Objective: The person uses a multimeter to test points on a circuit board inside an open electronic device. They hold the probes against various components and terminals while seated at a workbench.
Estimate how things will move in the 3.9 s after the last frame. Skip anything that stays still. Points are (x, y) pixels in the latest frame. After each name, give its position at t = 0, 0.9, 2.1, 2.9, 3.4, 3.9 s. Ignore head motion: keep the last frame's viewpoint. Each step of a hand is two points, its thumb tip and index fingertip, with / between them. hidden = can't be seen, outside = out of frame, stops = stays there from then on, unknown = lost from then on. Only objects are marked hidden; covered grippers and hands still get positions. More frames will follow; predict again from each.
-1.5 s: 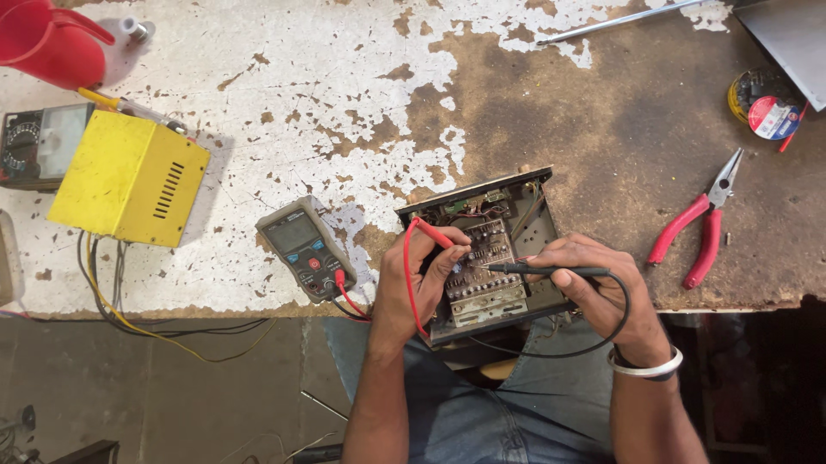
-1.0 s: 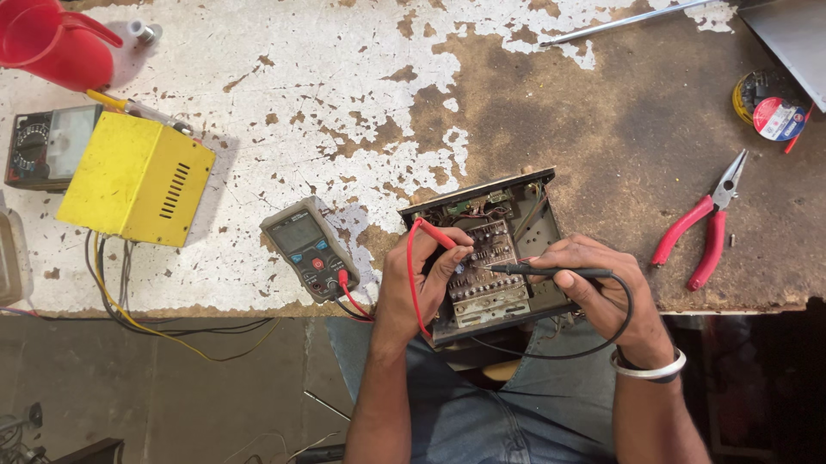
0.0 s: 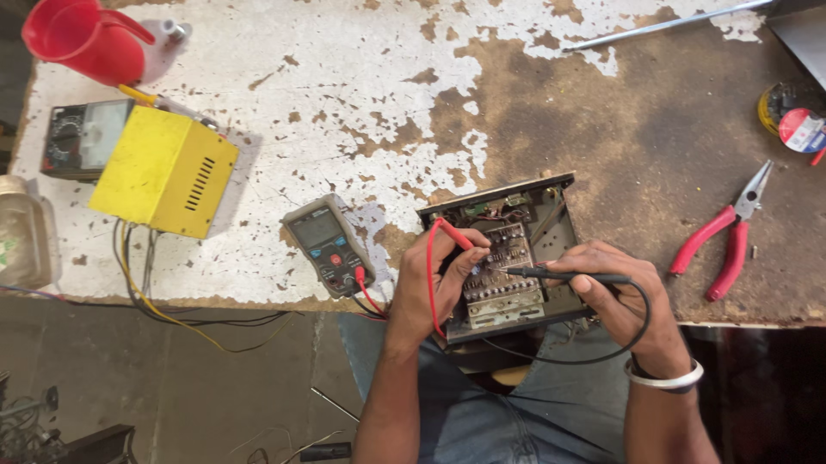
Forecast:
black multimeter probe: (560, 275) (551, 279) (546, 279) (556, 289) stops
right hand: (570, 283)/(556, 266) (567, 284)/(552, 269) (560, 283)/(546, 268) (567, 290)/(552, 275) (564, 297)/(554, 280) (560, 301)/(549, 282)

